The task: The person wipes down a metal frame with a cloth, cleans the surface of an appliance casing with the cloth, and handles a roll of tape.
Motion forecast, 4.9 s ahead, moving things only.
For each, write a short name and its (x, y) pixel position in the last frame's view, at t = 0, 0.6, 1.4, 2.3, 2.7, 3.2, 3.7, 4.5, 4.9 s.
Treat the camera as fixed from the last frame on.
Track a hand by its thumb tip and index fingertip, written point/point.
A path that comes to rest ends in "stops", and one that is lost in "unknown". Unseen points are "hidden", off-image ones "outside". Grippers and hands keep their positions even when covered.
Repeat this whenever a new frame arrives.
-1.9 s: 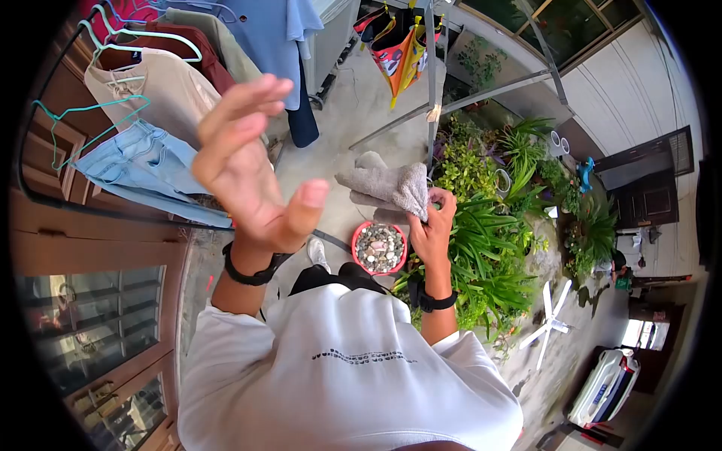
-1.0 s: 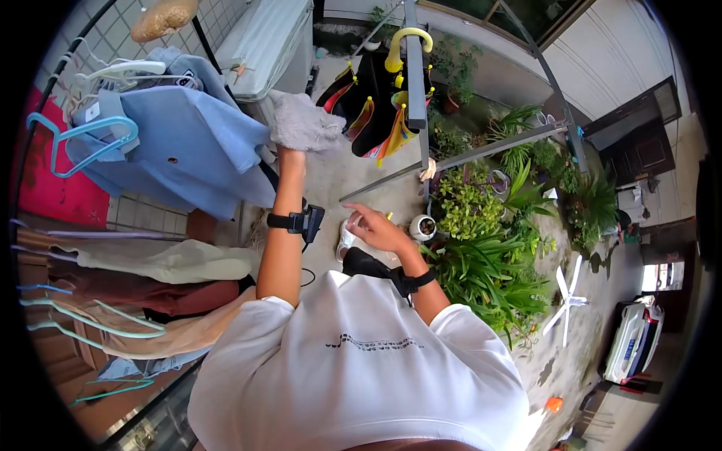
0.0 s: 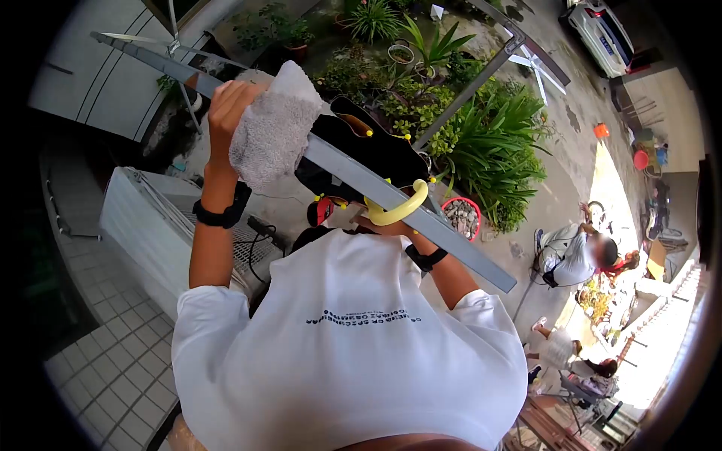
grey cleaning cloth: (274, 130) (189, 85) (154, 65) (146, 53) (138, 42) (135, 57) (162, 67) (150, 61) (107, 46)
colorful umbrella with yellow hook handle: (367, 158) (415, 177) (405, 159) (363, 191) (294, 177) stops
left hand: (277, 108)/(267, 91) (190, 64)/(184, 55) (152, 52)/(149, 42) (141, 56)/(150, 39) (126, 61)/(128, 51) (115, 44)/(125, 25) (116, 24)/(132, 23) (92, 38)/(120, 24) (104, 48)/(111, 30)
right hand: (359, 220)/(351, 201) (360, 200)/(365, 192) (349, 177)/(363, 174) (309, 204)/(335, 218) (160, 103)/(143, 91) (138, 68)/(140, 44) (165, 81)/(163, 53) (152, 70)/(153, 46) (111, 51)/(109, 38)

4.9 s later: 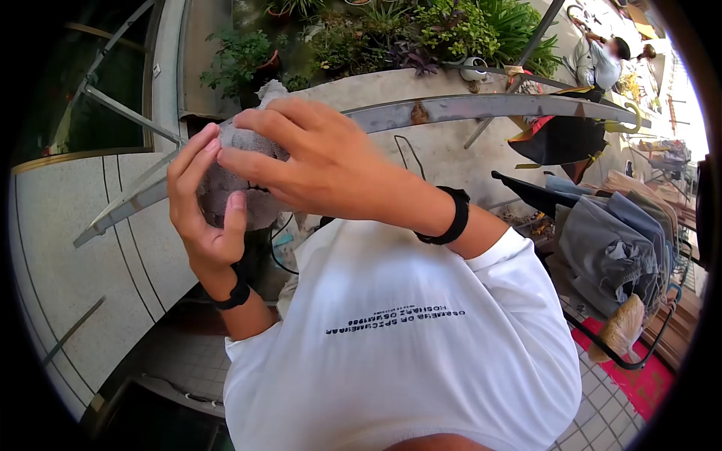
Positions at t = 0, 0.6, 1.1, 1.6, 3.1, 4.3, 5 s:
grey cleaning cloth: (246, 175) (233, 160) (208, 175) (146, 211) (125, 209) (105, 233) (101, 238)
left hand: (240, 188)/(217, 137) (292, 133)/(280, 120) (194, 153)/(190, 157) (112, 194)/(115, 204) (105, 205)/(113, 205) (80, 231)/(82, 227) (79, 234)/(80, 229)
right hand: (266, 175)/(237, 154) (405, 76)/(422, 73) (401, 80)/(444, 105) (406, 68)/(445, 98) (169, 389)/(147, 395) (393, 27)/(413, 39) (375, 31)/(398, 45)

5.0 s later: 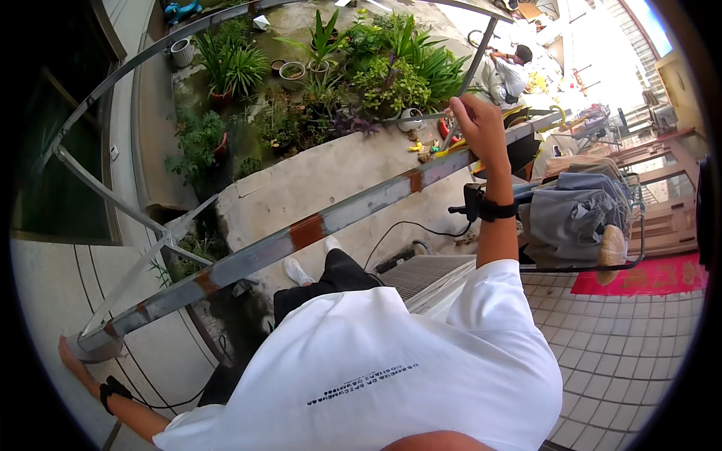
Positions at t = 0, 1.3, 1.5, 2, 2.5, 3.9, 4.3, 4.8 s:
grey cleaning cloth: (92, 346) (113, 328) (116, 336) (102, 339) (86, 336) (73, 352) (83, 323) (131, 322)
left hand: (65, 339)/(65, 334) (89, 316)/(95, 327) (98, 324)/(98, 323) (89, 333)/(84, 326) (73, 332)/(75, 333) (52, 348)/(59, 356) (67, 315)/(67, 326) (117, 310)/(108, 299)
right hand: (454, 101)/(460, 110) (459, 101)/(461, 107) (457, 100)/(459, 105) (458, 100)/(462, 105) (454, 99)/(458, 108) (467, 94)/(467, 98) stops

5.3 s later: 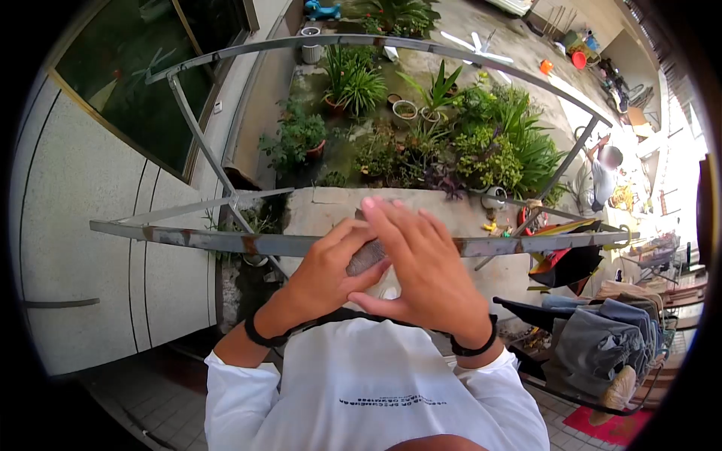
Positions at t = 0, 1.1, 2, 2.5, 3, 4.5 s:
grey cleaning cloth: (365, 255) (183, 249) (400, 248) (561, 237) (297, 294) (432, 68)
left hand: (379, 266)/(380, 225) (169, 230)/(160, 226) (166, 221)/(161, 227) (166, 219)/(162, 226) (166, 218)/(161, 226) (192, 226)/(189, 225)
right hand: (363, 292)/(370, 205) (194, 256)/(163, 215) (421, 256)/(410, 224) (561, 243)/(571, 230) (314, 304)/(301, 307) (418, 63)/(435, 60)

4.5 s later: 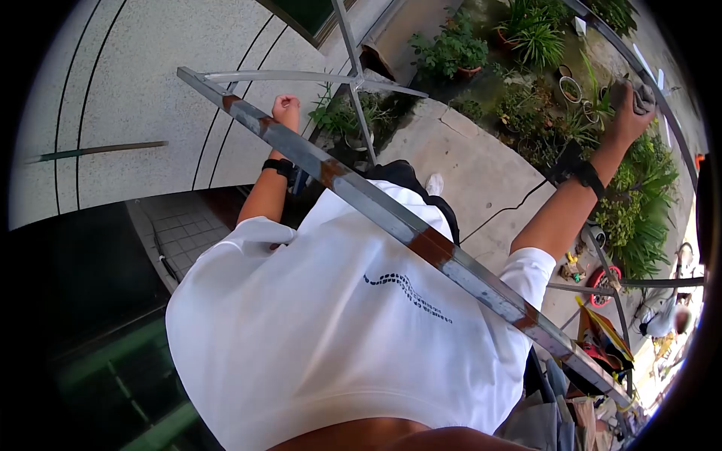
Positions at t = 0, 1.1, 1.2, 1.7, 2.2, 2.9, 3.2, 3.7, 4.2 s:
grey cleaning cloth: (635, 98) (305, 50) (295, 62) (248, 71) (259, 84) (262, 105) (287, 103) (249, 103) (337, 100)
left hand: (296, 101)/(293, 98) (259, 62)/(253, 57) (266, 68)/(269, 66) (263, 80)/(260, 68) (266, 98)/(270, 93) (272, 130)/(270, 117) (272, 119)/(273, 108) (269, 131)/(282, 123) (311, 139)/(314, 123)
right hand: (626, 81)/(641, 92) (307, 53)/(305, 30) (296, 49)/(303, 30) (242, 87)/(239, 65) (258, 95)/(250, 77) (255, 123)/(245, 97) (276, 105)/(292, 91) (257, 109)/(250, 99) (341, 103)/(342, 97)

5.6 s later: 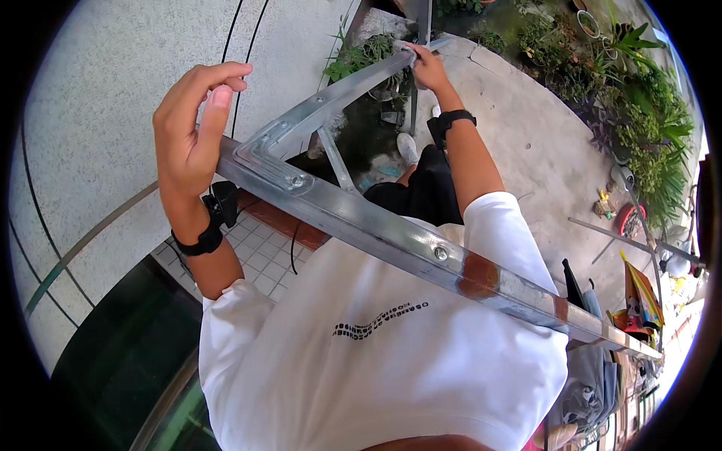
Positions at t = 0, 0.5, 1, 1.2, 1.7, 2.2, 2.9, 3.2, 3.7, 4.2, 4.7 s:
grey cleaning cloth: (410, 59) (398, 66) (416, 63) (415, 62) (373, 72) (414, 61) (378, 83) (380, 78) (426, 53) (420, 45) (421, 46)
left hand: (224, 87)/(243, 71) (221, 89)/(247, 70) (217, 94)/(248, 79) (216, 95)/(243, 81) (208, 95)/(206, 52) (206, 88)/(201, 47) (201, 93)/(208, 54) (200, 92)/(210, 55) (201, 94)/(212, 61) (200, 94)/(214, 63) (204, 91)/(220, 60)
right hand: (419, 59)/(404, 42) (406, 81)/(398, 57) (419, 59)/(415, 42) (420, 57)/(414, 43) (375, 94)/(371, 68) (420, 57)/(417, 43) (379, 89)/(369, 69) (384, 85)/(376, 63) (433, 59)/(434, 52) (427, 58)/(425, 49) (429, 55)/(429, 47)

